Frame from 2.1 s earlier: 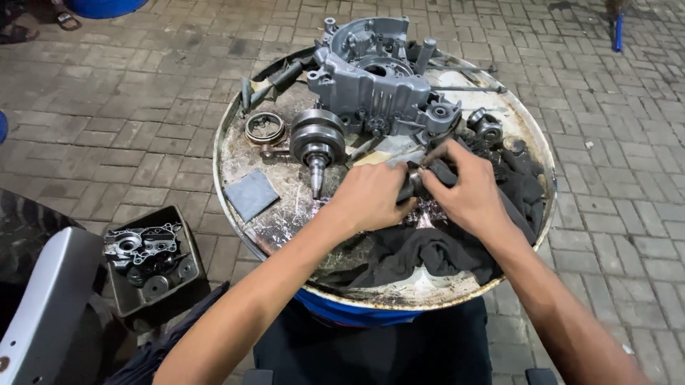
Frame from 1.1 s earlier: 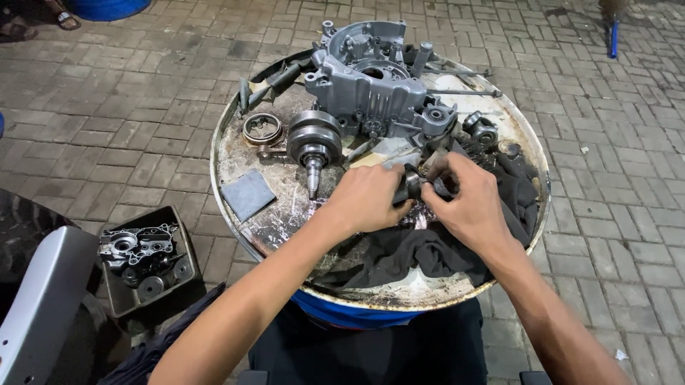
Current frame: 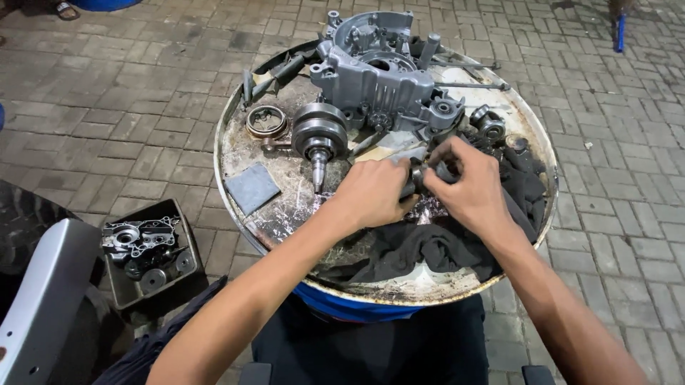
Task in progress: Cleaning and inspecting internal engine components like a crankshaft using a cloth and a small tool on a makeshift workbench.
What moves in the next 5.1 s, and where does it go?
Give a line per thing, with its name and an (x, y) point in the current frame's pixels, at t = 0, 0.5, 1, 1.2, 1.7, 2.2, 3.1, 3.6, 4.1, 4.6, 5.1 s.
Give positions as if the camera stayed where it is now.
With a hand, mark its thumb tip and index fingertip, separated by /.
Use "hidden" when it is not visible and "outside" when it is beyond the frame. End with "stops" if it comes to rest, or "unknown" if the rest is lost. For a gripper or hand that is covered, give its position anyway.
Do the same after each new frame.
folded dark gray sandpaper: (445, 171) (448, 174) (452, 181) (444, 165) (437, 155) (448, 168) (449, 174) (458, 168) (446, 169) (446, 169) (442, 158)
left hand: (412, 200)/(401, 172) (409, 201)/(395, 189) (414, 199)/(396, 185) (414, 200)/(395, 184) (414, 199)/(397, 181) (416, 198)/(401, 181) (409, 191)/(397, 176) (415, 197)/(398, 174) (412, 196)/(398, 172) (411, 193)/(395, 174) (416, 194)/(400, 182)
right hand: (425, 172)/(431, 164) (427, 176)/(432, 166) (433, 179)/(438, 172) (425, 165)/(429, 154) (421, 168)/(422, 159) (432, 175)/(429, 166) (432, 176)/(430, 168) (438, 165)/(438, 152) (432, 165)/(430, 160) (428, 169)/(433, 165) (426, 160)/(428, 154)

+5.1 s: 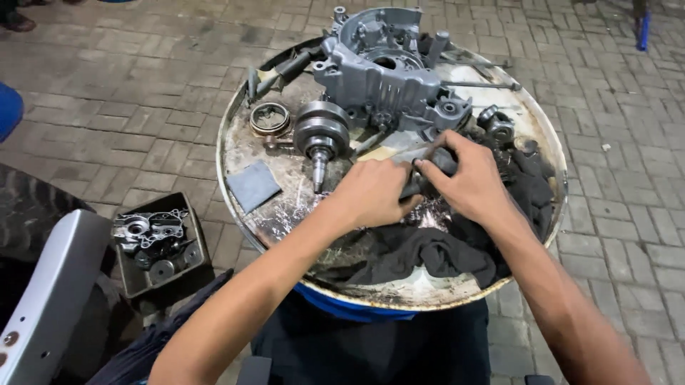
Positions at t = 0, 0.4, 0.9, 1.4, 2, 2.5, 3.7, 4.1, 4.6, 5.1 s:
folded dark gray sandpaper: (442, 161) (447, 172) (456, 176) (468, 169) (479, 165) (465, 163) (437, 189) (426, 191) (439, 198) (419, 175)
left hand: (414, 198)/(399, 184) (417, 201)/(401, 187) (417, 200)/(399, 186) (415, 204)/(400, 183) (413, 198)/(399, 174) (414, 199)/(399, 176) (410, 205)/(396, 178) (405, 193)/(393, 176) (410, 195)/(393, 178) (393, 193)/(393, 174)
right hand: (426, 162)/(428, 157) (429, 171)/(430, 167) (434, 178)/(437, 171) (460, 170)/(450, 165) (466, 165)/(463, 148) (451, 163)/(461, 150) (427, 187)/(429, 179) (423, 202)/(422, 173) (432, 206)/(428, 188) (419, 185)/(416, 165)

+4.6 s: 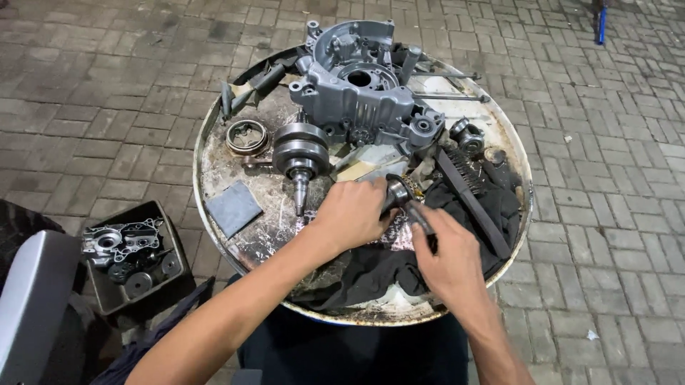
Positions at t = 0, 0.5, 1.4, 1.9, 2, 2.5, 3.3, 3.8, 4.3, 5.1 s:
steel shaft with flanged end: (393, 194) (389, 195) (391, 196) (386, 195) (385, 197) (388, 197) (388, 197) (387, 214) (388, 204) (390, 199)
folded dark gray sandpaper: (418, 218) (399, 196) (398, 196) (401, 203) (405, 209) (406, 213) (405, 216) (400, 213) (402, 209) (404, 214)
left hand: (391, 215)/(375, 197) (375, 213)/(375, 194) (379, 219)/(376, 198) (389, 217)/(373, 199) (391, 216)/(373, 200) (392, 219)/(376, 202) (390, 218)/(373, 198) (395, 227)/(375, 206) (394, 228)/(372, 210) (389, 228)/(370, 211)
right hand: (413, 227)/(408, 208) (400, 208)/(396, 186) (409, 216)/(398, 186) (393, 234)/(403, 187) (396, 236)/(404, 189) (397, 246)/(404, 194) (396, 247)/(402, 196) (394, 244)/(398, 193) (391, 252)/(400, 197) (396, 250)/(400, 195)

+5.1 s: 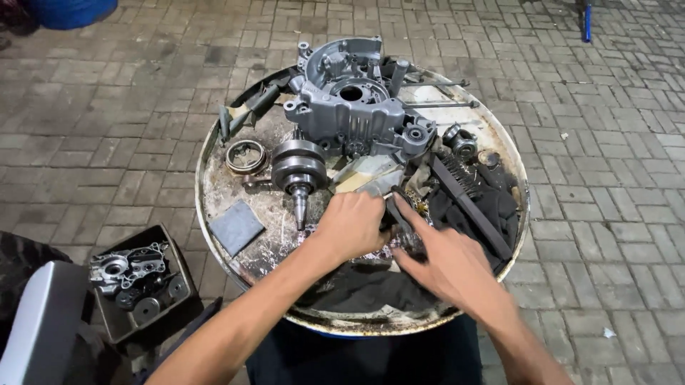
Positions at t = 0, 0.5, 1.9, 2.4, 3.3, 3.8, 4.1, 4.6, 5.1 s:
folded dark gray sandpaper: (401, 221) (405, 230) (412, 239) (414, 238) (413, 241) (405, 224) (411, 235) (409, 241) (401, 217)
left hand: (388, 236)/(369, 220) (376, 227)/(365, 224) (390, 233)/(371, 226) (390, 235)/(373, 226) (387, 227)/(371, 227) (390, 235)/(376, 223) (389, 236)/(374, 223) (389, 222)/(371, 224) (395, 234)/(376, 225)
right hand: (397, 257)/(397, 202) (401, 259)/(403, 203) (411, 267)/(404, 220) (410, 260)/(406, 216) (406, 257)/(406, 209) (400, 251)/(396, 201) (408, 263)/(406, 212) (412, 262)/(409, 211) (407, 245)/(396, 198)

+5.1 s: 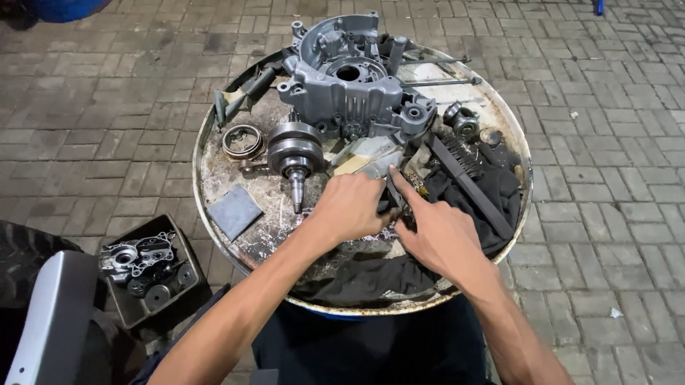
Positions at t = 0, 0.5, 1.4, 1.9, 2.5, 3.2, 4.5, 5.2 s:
steel shaft with flanged end: (385, 199) (400, 201) (393, 195) stops
folded dark gray sandpaper: (397, 196) (451, 224) (443, 231) (414, 203) (411, 200) (417, 207) (408, 200) (430, 189)
left hand: (391, 214)/(372, 206) (389, 228)/(382, 204) (393, 213)/(377, 197) (395, 216)/(375, 193) (381, 206)/(375, 200) (386, 214)/(375, 208) (382, 214)/(376, 207) (391, 217)/(379, 201)
right hand: (403, 224)/(392, 177) (439, 225)/(428, 210) (434, 227)/(418, 209) (424, 217)/(408, 203) (417, 210)/(402, 191) (416, 213)/(405, 199) (415, 209)/(400, 186) (427, 196)/(416, 178)

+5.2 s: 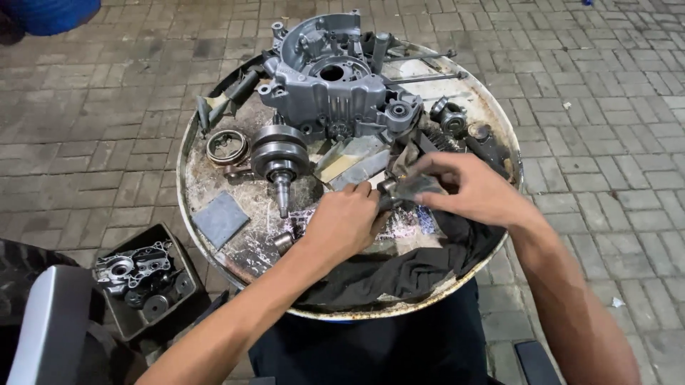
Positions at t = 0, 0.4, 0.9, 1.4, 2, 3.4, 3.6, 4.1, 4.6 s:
folded dark gray sandpaper: (417, 188) (416, 174) (403, 174) (402, 174) (414, 187) (404, 176) (416, 189) (406, 165) (416, 189)
right hand: (415, 196)/(403, 177) (406, 182)/(395, 183) (384, 182)/(383, 168) (383, 177)/(378, 169) (390, 199)/(380, 173) (385, 177)/(374, 178) (390, 200)/(377, 180) (405, 156)/(392, 161) (402, 187)/(396, 176)

